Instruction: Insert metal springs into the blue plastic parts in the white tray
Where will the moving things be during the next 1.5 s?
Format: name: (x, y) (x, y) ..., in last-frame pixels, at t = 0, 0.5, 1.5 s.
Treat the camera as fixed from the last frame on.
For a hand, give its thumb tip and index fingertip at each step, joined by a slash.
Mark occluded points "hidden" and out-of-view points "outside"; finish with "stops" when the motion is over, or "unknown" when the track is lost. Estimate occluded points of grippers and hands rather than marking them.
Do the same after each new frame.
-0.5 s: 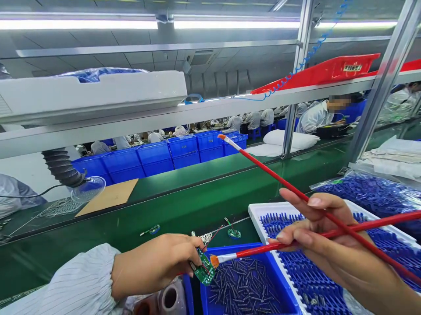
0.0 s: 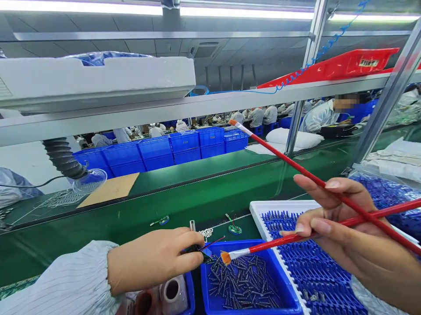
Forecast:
small green circuit board: (205, 255) (212, 269) (217, 274)
red-handled paintbrush: hidden (317, 232) (312, 247)
red-handled paintbrush: hidden (312, 201) (296, 209)
left hand: (191, 259)/(204, 255) (194, 267)/(204, 268) (188, 264)/(203, 276)

